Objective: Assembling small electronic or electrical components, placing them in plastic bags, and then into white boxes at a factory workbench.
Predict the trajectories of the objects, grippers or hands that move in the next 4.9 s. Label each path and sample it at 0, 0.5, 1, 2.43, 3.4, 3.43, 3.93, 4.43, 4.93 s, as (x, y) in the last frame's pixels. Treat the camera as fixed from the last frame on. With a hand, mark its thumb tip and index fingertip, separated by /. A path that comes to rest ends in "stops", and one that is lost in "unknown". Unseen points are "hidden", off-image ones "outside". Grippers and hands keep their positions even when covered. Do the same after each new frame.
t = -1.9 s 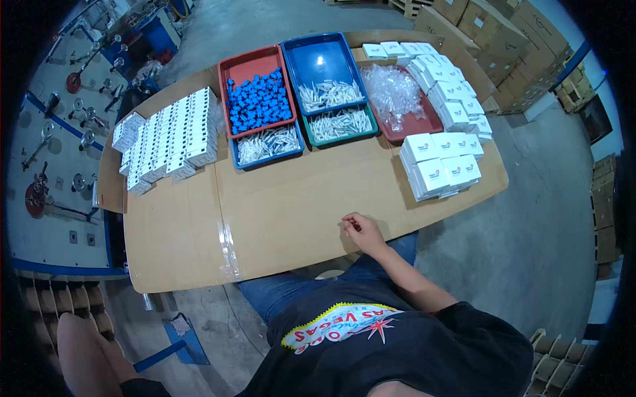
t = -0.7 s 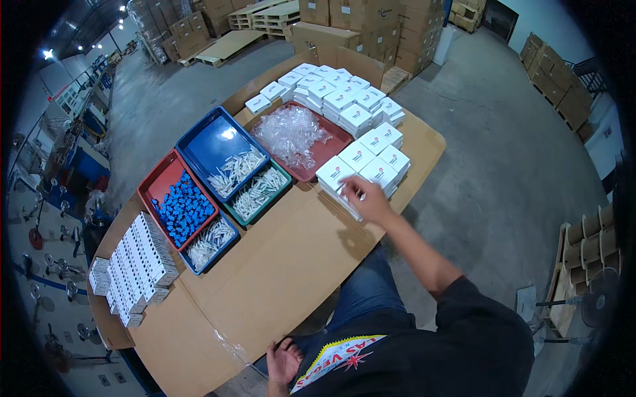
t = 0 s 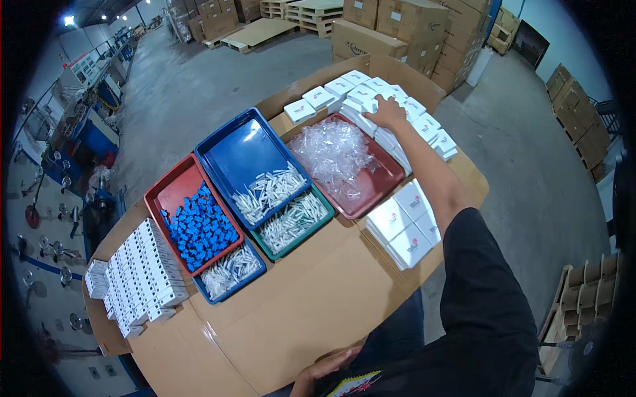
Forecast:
small white box with logo: (376, 105) (368, 95) (372, 144) outside (324, 394) (325, 395) (329, 396) stops
left hand: (349, 350)/(361, 350) (342, 337)/(365, 348) (331, 333)/(359, 337) (311, 369)/(297, 343) (313, 365)/(325, 348) (313, 366)/(324, 348) (318, 369)/(328, 354) stops
right hand: (366, 116)/(378, 100) (368, 110)/(378, 92) (365, 150)/(378, 108) (336, 375)/(312, 365) (336, 390)/(317, 360) (336, 391)/(317, 360) (341, 390)/(320, 360) (346, 388)/(325, 360) (346, 388)/(323, 360)

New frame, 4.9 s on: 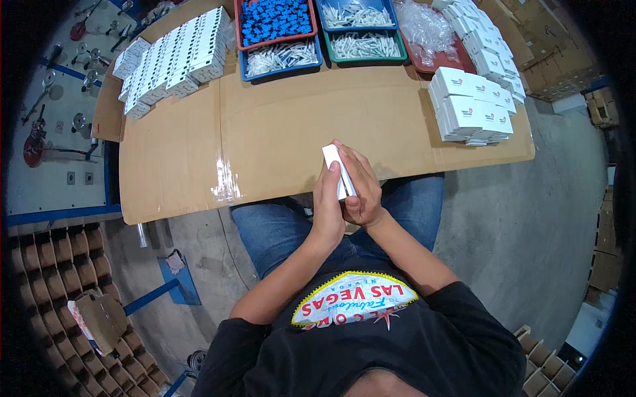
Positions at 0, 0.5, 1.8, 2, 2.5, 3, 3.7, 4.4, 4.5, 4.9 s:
small white box with logo: (339, 171) (326, 175) (332, 171) (332, 172) (334, 171) (332, 174) (327, 171) (323, 183) (323, 185) (326, 189)
left hand: (329, 161)/(344, 158) (320, 176)/(320, 138) (324, 166)/(342, 165) (325, 165)/(343, 166) (327, 165)/(345, 167) (324, 167)/(342, 170) (320, 164)/(338, 163) (293, 161)/(328, 159) (292, 163)/(328, 160) (304, 170)/(336, 164)
right hand: (350, 195)/(342, 147) (325, 196)/(329, 146) (331, 196)/(335, 148) (334, 196)/(335, 149) (337, 193)/(336, 150) (336, 193)/(333, 153) (332, 187)/(330, 151) (318, 213)/(316, 165) (317, 216)/(316, 165) (323, 224)/(324, 162)

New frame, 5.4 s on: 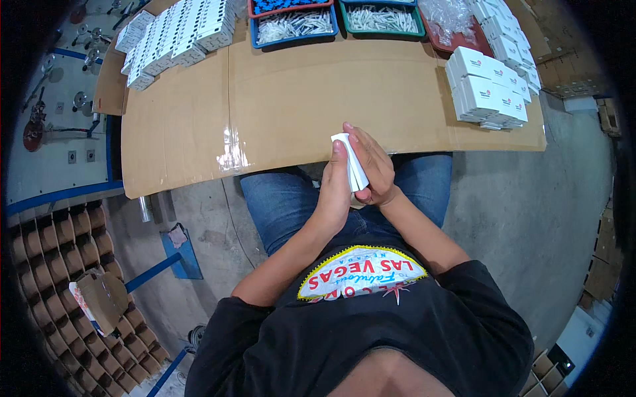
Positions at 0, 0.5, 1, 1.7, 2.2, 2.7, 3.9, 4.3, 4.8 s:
small white box with logo: (351, 163) (352, 161) (334, 146) (328, 148) (328, 143) (330, 156) (327, 165) (326, 169) (324, 180)
left hand: (333, 143)/(356, 144) (334, 142)/(357, 144) (327, 137)/(331, 124) (326, 160)/(326, 133) (333, 156)/(318, 124) (351, 183)/(311, 124) (332, 182)/(318, 135) (335, 187)/(318, 140) (335, 207)/(315, 150)
right hand: (358, 194)/(351, 134) (362, 191)/(351, 133) (325, 172)/(336, 121) (338, 168)/(335, 130) (345, 161)/(337, 129) (328, 173)/(329, 136) (327, 162)/(320, 141) (334, 163)/(319, 154) (333, 177)/(326, 144)

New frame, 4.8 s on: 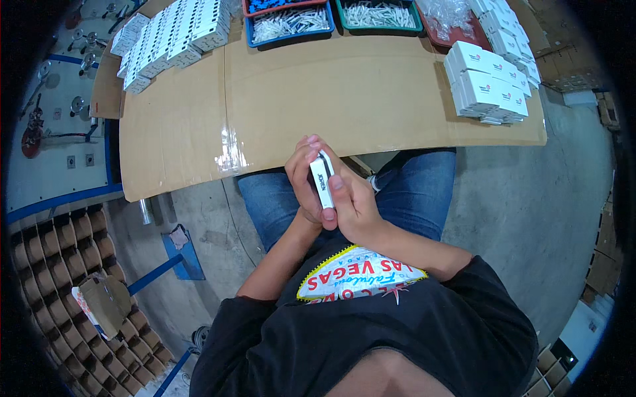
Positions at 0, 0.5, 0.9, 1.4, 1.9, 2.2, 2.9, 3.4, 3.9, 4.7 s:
small white box with logo: (323, 180) (342, 156) (340, 159) (352, 154) (335, 167) (328, 156) (320, 158) (324, 162) (334, 144) (334, 150)
left hand: (334, 207)/(313, 149) (357, 192)/(311, 135) (362, 194)/(306, 133) (345, 187)/(317, 124) (320, 157)/(342, 146) (306, 148)/(321, 131) (290, 143)/(319, 134) (300, 142)/(333, 134) (345, 177)/(315, 115) (317, 141)/(344, 139)
right hand: (332, 177)/(323, 143) (352, 182)/(353, 127) (343, 190)/(346, 128) (341, 170)/(351, 122) (330, 176)/(334, 131) (332, 176)/(337, 138) (339, 167)/(334, 133) (366, 157)/(357, 122) (338, 162)/(338, 123) (329, 179)/(329, 130)

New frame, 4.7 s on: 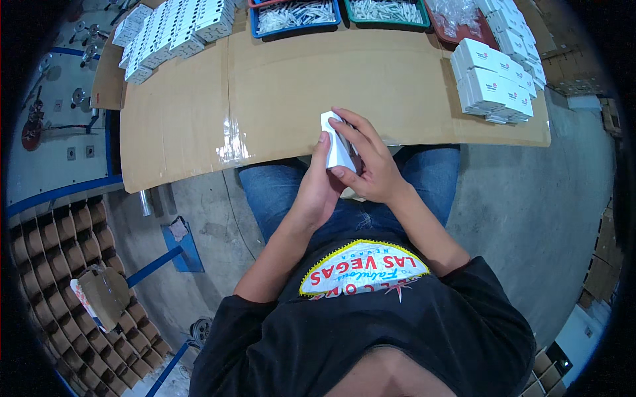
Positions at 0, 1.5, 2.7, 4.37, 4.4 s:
left hand: (322, 133)/(349, 132) (330, 142)/(353, 138) (322, 132)/(353, 138) (335, 137)/(354, 138) (335, 137)/(354, 138)
right hand: (334, 172)/(334, 122) (355, 171)/(346, 122) (335, 163)/(337, 120) (341, 161)/(344, 118) (342, 161)/(344, 118)

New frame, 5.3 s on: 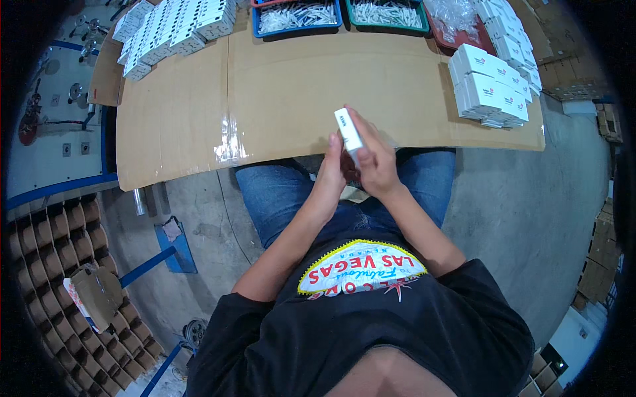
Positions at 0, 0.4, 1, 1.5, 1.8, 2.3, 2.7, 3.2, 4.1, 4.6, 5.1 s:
small white box with logo: (350, 135) (328, 143) (342, 142) (334, 141) (341, 139) (344, 146) (337, 146) (336, 149) (322, 134) (330, 143) (338, 147)
left hand: (338, 137)/(355, 138) (312, 130)/(322, 118) (325, 130)/(352, 128) (325, 132)/(340, 127) (343, 146)/(326, 108) (325, 133)/(354, 133) (320, 136)/(346, 133) (320, 139)/(346, 135) (339, 160)/(297, 116) (300, 133)/(331, 130) (311, 131)/(344, 134)
right hand: (359, 147)/(352, 113) (333, 171)/(336, 118) (339, 166)/(344, 118) (345, 151)/(341, 114) (343, 144)/(340, 114) (334, 168)/(337, 127) (331, 165)/(334, 127) (339, 159)/(334, 126) (339, 165)/(332, 127) (337, 166)/(332, 130) (340, 151)/(333, 133)

